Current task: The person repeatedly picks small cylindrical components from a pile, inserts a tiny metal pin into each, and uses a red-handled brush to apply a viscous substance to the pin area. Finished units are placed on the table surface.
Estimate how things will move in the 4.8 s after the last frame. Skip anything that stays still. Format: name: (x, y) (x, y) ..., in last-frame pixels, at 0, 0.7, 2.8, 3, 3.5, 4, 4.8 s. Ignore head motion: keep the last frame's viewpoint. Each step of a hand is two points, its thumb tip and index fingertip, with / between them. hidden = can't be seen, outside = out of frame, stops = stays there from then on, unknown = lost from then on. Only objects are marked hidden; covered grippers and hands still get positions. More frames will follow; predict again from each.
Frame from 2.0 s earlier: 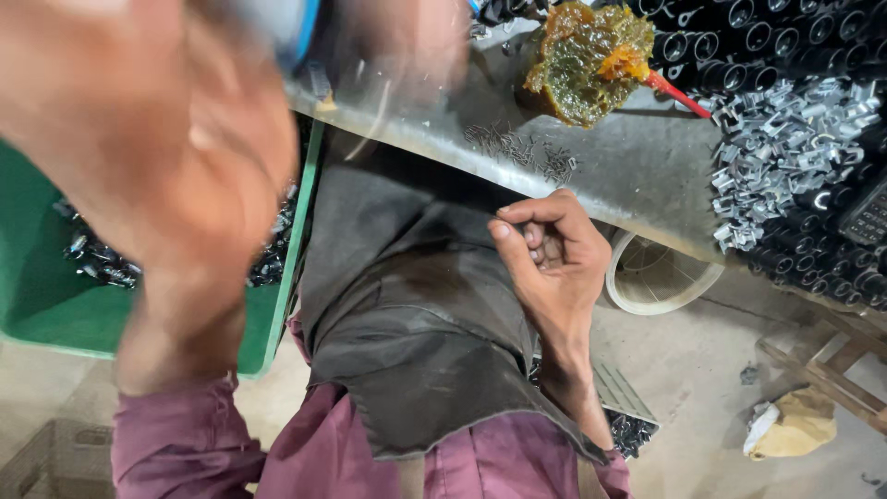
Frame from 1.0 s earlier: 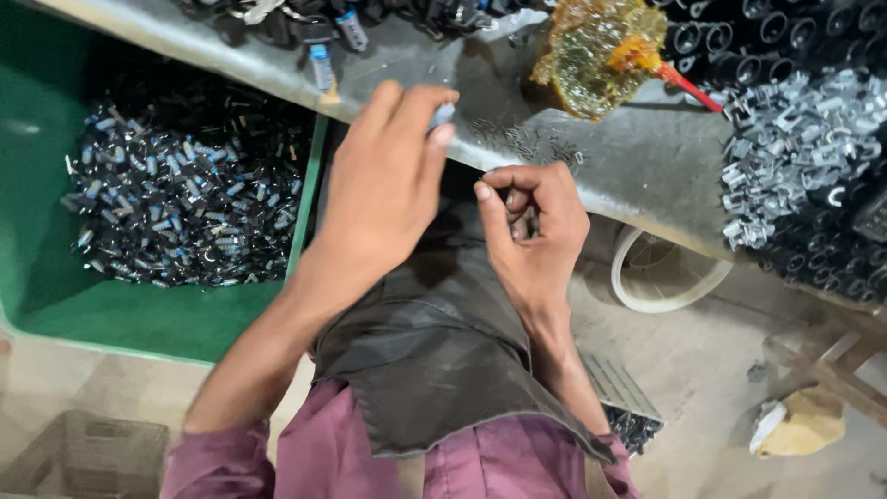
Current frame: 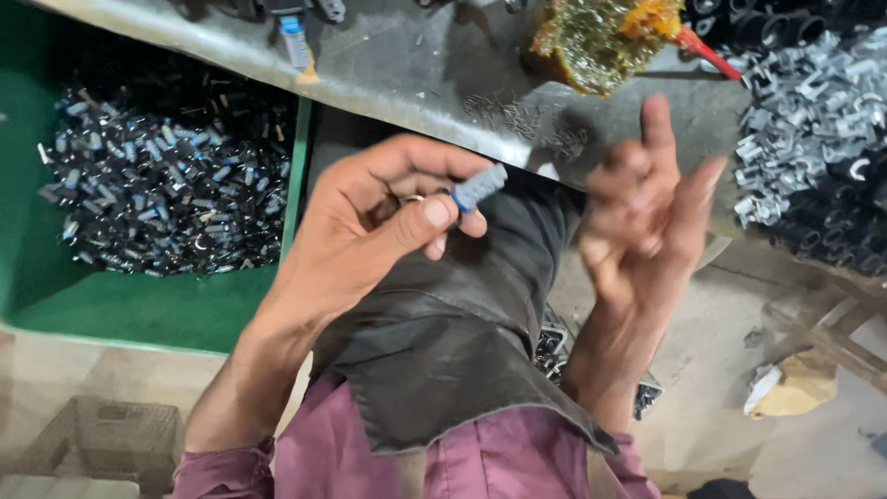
red-handled brush: (697, 47) (757, 133) (655, 109) (655, 109) (655, 109) (741, 131) (742, 93)
grey lock cylinder with key: (474, 189) (505, 154) hidden hidden hidden hidden hidden
grey lock cylinder with key: hidden hidden outside (476, 173) (491, 205) (494, 176) (512, 136)
left hand: (450, 206)/(472, 175) (476, 167)/(485, 156) outside (468, 180)/(496, 158) (471, 212)/(496, 201) (463, 202)/(469, 169) (455, 150)/(496, 129)
right hand: (707, 161)/(654, 110) (838, 204)/(842, 174) (492, 217)/(506, 210) (503, 210)/(526, 205) (492, 220)/(524, 210) (802, 182)/(787, 158) (795, 136)/(744, 139)

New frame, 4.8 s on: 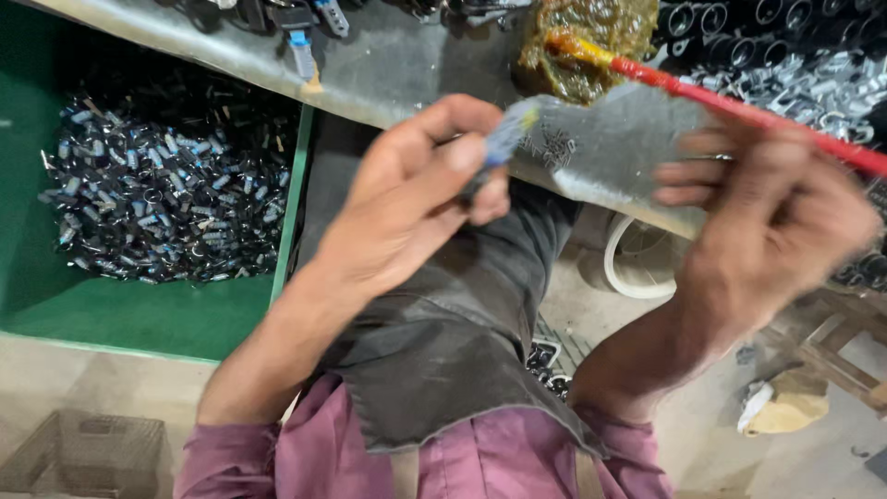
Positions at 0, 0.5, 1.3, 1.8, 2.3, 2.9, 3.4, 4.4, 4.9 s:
red-handled brush: (714, 101) (674, 93) (674, 93) (674, 93) (674, 93) (674, 93) (723, 141) (662, 96) (662, 96)
grey lock cylinder with key: hidden hidden (405, 169) (461, 209) (477, 223) (486, 200) (532, 103) hidden hidden
left hand: (454, 147)/(492, 130) (362, 89)/(345, 64) (393, 151)/(435, 158) (453, 218)/(479, 191) (464, 232)/(498, 203) (463, 216)/(489, 183) (481, 131)/(506, 123) (438, 17)/(443, 9) (335, 76)/(298, 39)
right hand: (763, 142)/(718, 145) (431, 153)/(432, 110) (495, 212)/(509, 202) (473, 235)/(494, 226) (492, 242)/(509, 232) (701, 173)/(693, 121) (821, 200)/(806, 172) (502, 144)/(505, 108) (425, 159)/(438, 99)

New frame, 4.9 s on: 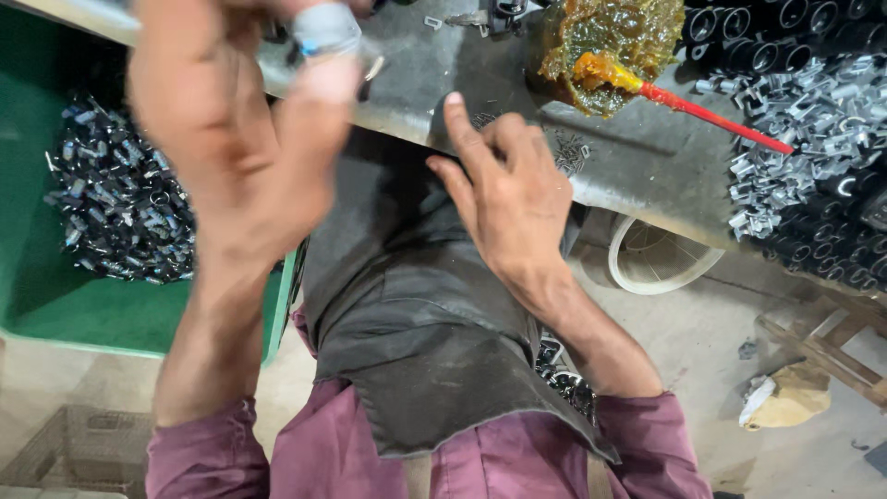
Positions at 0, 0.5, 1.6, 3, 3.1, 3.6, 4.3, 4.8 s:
red-handled brush: (682, 104) (682, 104) (682, 104) (745, 94) (742, 89) (657, 107) stops
grey lock cylinder with key: (324, 30) (380, 159) (477, 203) (514, 182) hidden hidden hidden hidden
grey lock cylinder with key: hidden hidden hidden hidden hidden hidden (373, 158) (480, 198)
left hand: (361, 93)/(323, 55) (368, 170)/(378, 159) (464, 215)/(483, 198) (492, 210)/(505, 175) (320, 199)/(303, 187) (399, 95)/(409, 87) (378, 152)/(353, 144) (462, 217)/(478, 195)
right hand: (438, 163)/(453, 104) (472, 138)/(486, 94) (488, 219)/(511, 206) (803, 186)/(776, 141) (772, 149)/(711, 124) (536, 144)/(542, 110) (448, 174)/(453, 159) (495, 211)/(515, 214)

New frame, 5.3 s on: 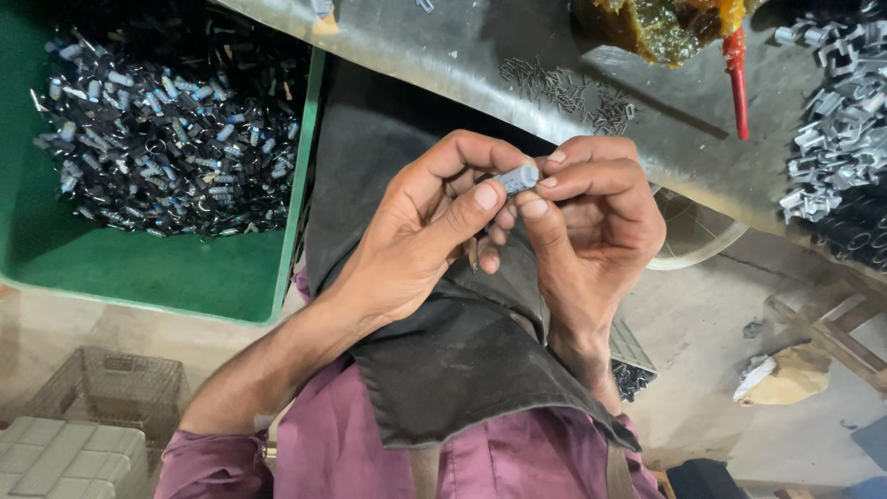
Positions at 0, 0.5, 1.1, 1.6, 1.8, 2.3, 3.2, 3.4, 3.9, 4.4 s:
red-handled brush: (735, 58) (735, 58) (735, 58) (735, 58) (735, 58) (735, 58) (735, 58) (735, 58) (821, 138) (832, 66)
grey lock cylinder with key: (514, 180) (540, 216) (418, 136) (370, 106) (372, 114) (465, 153) (500, 198) (492, 157) (588, 96) (492, 141)
left hand: (493, 188)/(517, 177) (511, 215)/(541, 207) (387, 138)/(425, 131) (353, 126)/(377, 102) (359, 123)/(371, 115) (443, 164)/(469, 141) (471, 205)/(501, 174) (465, 186)/(473, 154) (541, 113)/(563, 101) (434, 167)/(487, 130)
right hand: (525, 193)/(553, 192) (543, 239)/(568, 182) (504, 106)/(484, 37) (449, 121)/(459, 55) (439, 104)/(441, 69) (475, 171)/(495, 168) (647, 218)/(623, 137) (784, 134)/(714, 97) outside (715, 130)/(682, 140)

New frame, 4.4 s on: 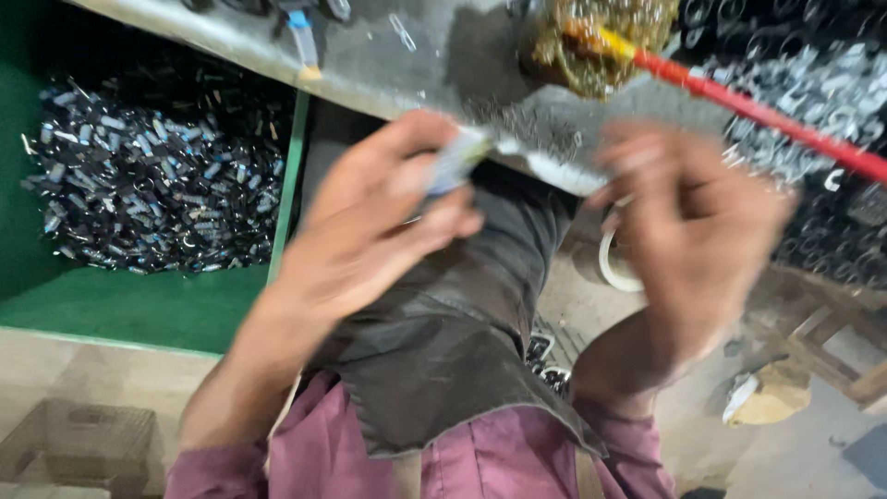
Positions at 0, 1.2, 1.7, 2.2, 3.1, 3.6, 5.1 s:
red-handled brush: (721, 94) (638, 122) stops
grey lock cylinder with key: (302, 39) (241, 50) hidden hidden (376, 182) (516, 233) (516, 248)
left hand: (405, 185)/(451, 154) (242, 88)/(216, 87) unknown
right hand: (644, 149)/(621, 158) (677, 229)/(692, 230) outside outside (561, 206)/(575, 186) (548, 246)/(554, 236) (524, 273)/(547, 264)

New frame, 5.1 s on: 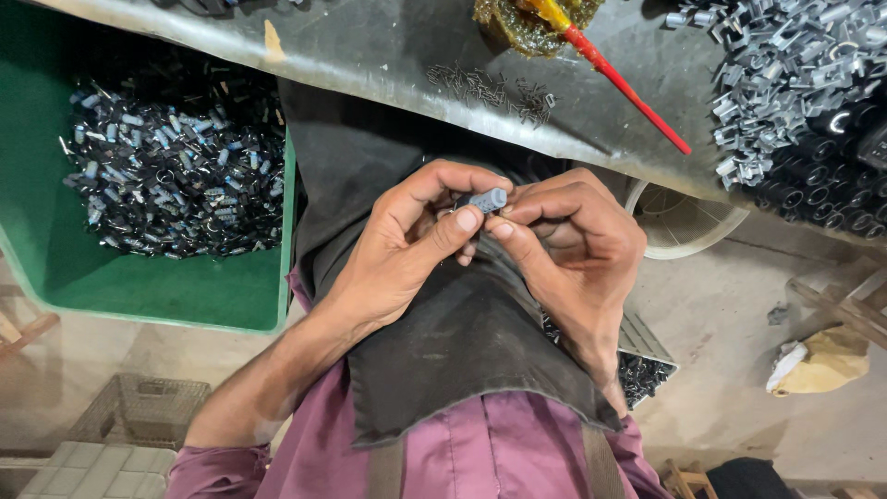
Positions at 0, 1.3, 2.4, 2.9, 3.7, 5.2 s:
red-handled brush: (606, 69) (600, 75) (692, 34) outside stops
grey lock cylinder with key: (486, 202) (545, 121) (321, 184) hidden hidden hidden
grey lock cylinder with key: hidden hidden hidden hidden (180, 4) (455, 168)
left hand: (475, 213)/(493, 193) (511, 139)/(531, 130) (309, 203)/(325, 159) (248, 27)/outside outside (444, 179)/(473, 156)
right hand: (498, 227)/(518, 216) (612, 163)/(614, 154) (812, 72)/(806, 55) (479, 207)/(466, 153) (433, 121)/(435, 87) (476, 180)/(497, 172)

